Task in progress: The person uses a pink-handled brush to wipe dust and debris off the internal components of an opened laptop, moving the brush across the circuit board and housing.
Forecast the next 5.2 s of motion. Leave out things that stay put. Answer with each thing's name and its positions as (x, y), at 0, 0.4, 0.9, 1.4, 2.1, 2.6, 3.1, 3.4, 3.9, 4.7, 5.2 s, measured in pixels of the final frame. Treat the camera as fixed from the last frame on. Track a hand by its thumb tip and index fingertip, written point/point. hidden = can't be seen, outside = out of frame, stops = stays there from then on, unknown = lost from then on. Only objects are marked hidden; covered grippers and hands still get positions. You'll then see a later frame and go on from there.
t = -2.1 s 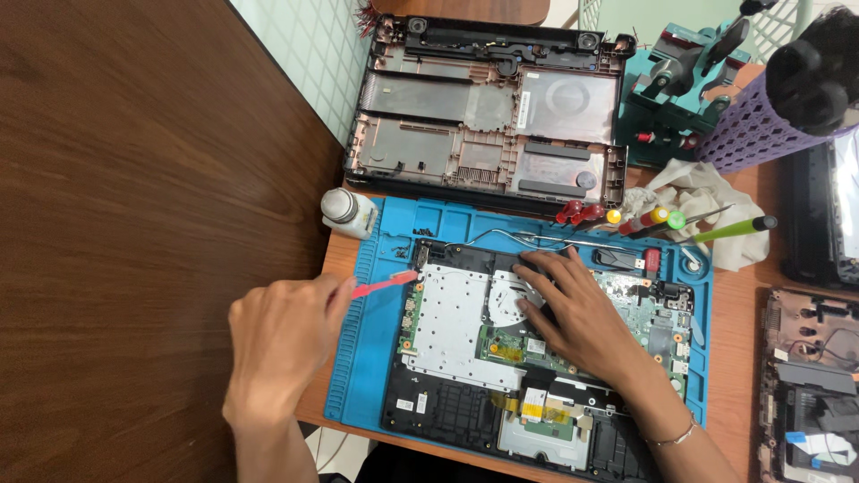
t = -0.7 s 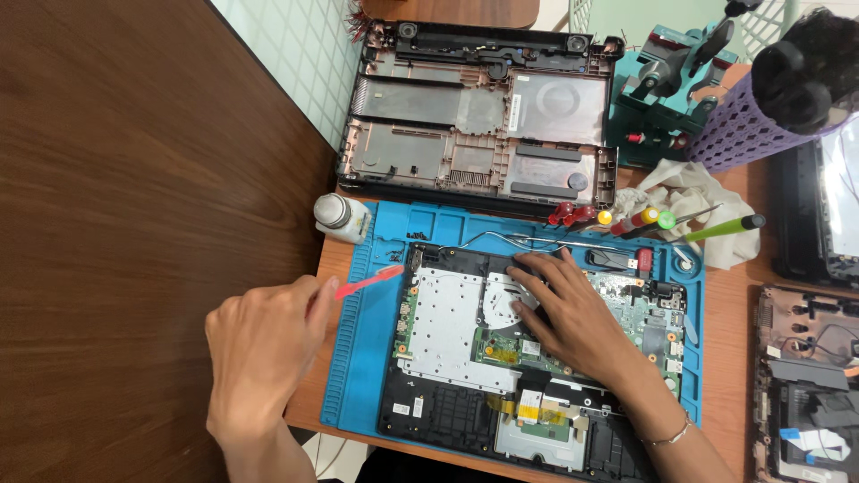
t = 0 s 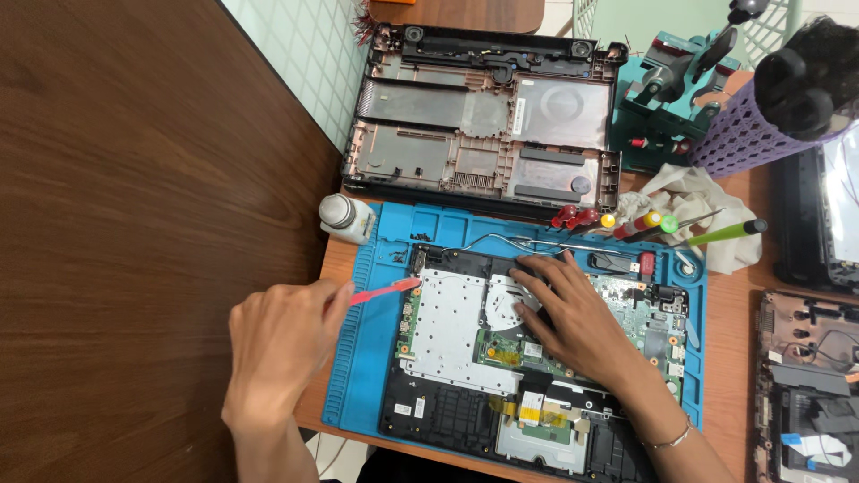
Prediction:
pink toothbrush: (372, 295) (371, 293) (364, 291) (364, 285) (369, 277) (377, 266) (373, 277) (382, 283) (392, 298) (396, 293) (396, 291)
left hand: (348, 284)/(329, 312) (347, 286)/(329, 316) (338, 283)/(323, 309) (339, 279)/(325, 310) (341, 275)/(326, 312) (353, 266)/(338, 299) (347, 286)/(343, 328) (356, 290)/(357, 329) (371, 322)/(377, 351) (376, 317)/(384, 351) (375, 311)/(382, 340)

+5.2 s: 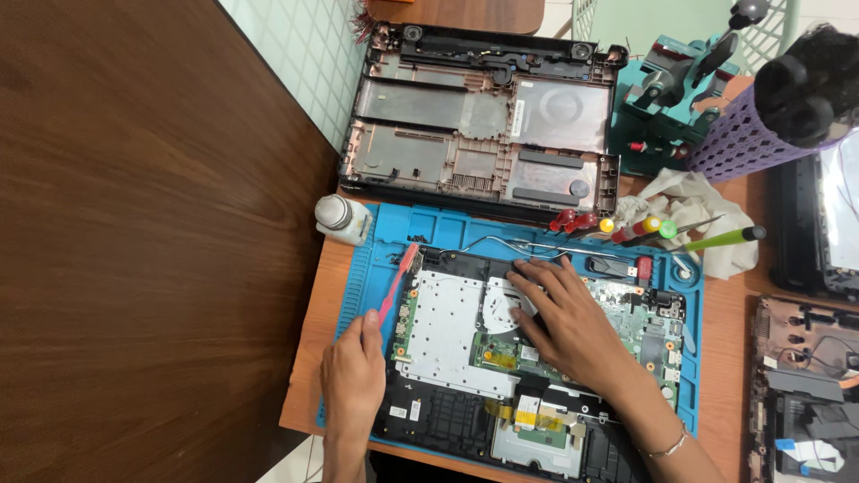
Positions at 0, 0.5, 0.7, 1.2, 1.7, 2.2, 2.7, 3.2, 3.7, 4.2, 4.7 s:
left hand: (371, 313)/(377, 342) (370, 311)/(375, 341) (367, 334)/(375, 359) (374, 315)/(381, 338) (371, 319)/(377, 345) (370, 339)/(377, 362) (376, 315)/(383, 336) (371, 331)/(370, 363) (375, 334)/(382, 361) (377, 330)/(382, 352) (381, 323)/(385, 347)

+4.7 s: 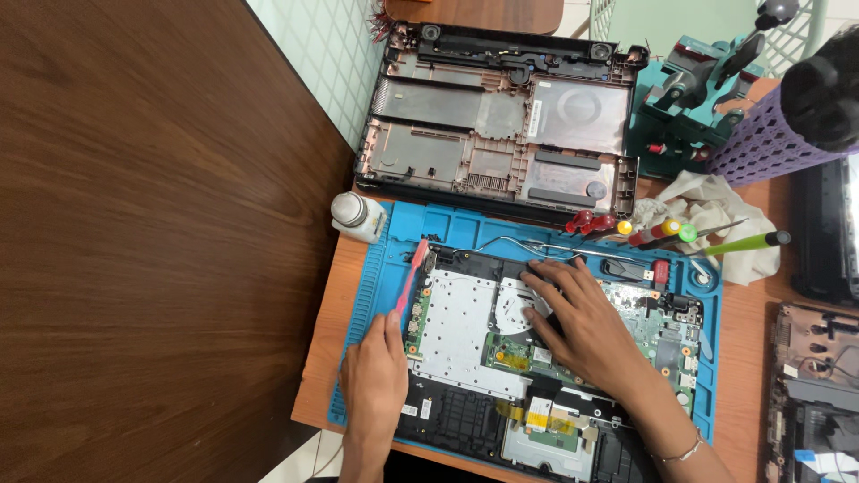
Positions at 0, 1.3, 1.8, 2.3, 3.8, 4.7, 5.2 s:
pink toothbrush: (407, 286) (408, 285) (410, 281) (399, 305) (411, 288) (413, 280) (434, 282)
left hand: (393, 318)/(396, 342) (394, 313)/(399, 337) (394, 308)/(398, 337) (373, 336)/(380, 368) (388, 310)/(388, 337) (387, 305)/(388, 331) (412, 304)/(409, 333)

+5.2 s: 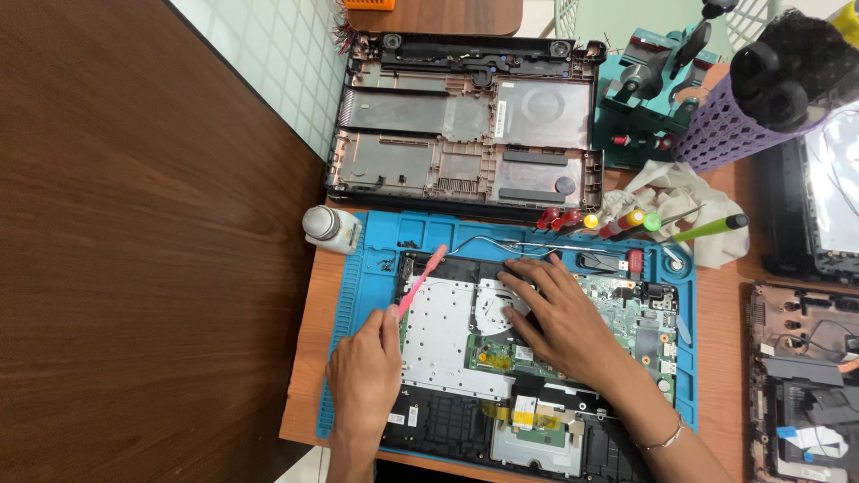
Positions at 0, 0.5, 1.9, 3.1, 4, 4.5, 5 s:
pink toothbrush: (413, 288) (426, 285) (459, 299) (489, 299) (508, 307) (503, 308) (487, 334)
left hand: (393, 312)/(392, 341) (403, 308)/(401, 331) (436, 315)/(430, 336) (461, 316)/(453, 338) (481, 319)/(468, 345) (473, 323)/(464, 341) (456, 348)/(451, 363)
right hand: (506, 312)/(501, 275) (506, 313)/(501, 274) (522, 303)/(524, 265) (574, 313)/(581, 276) stops

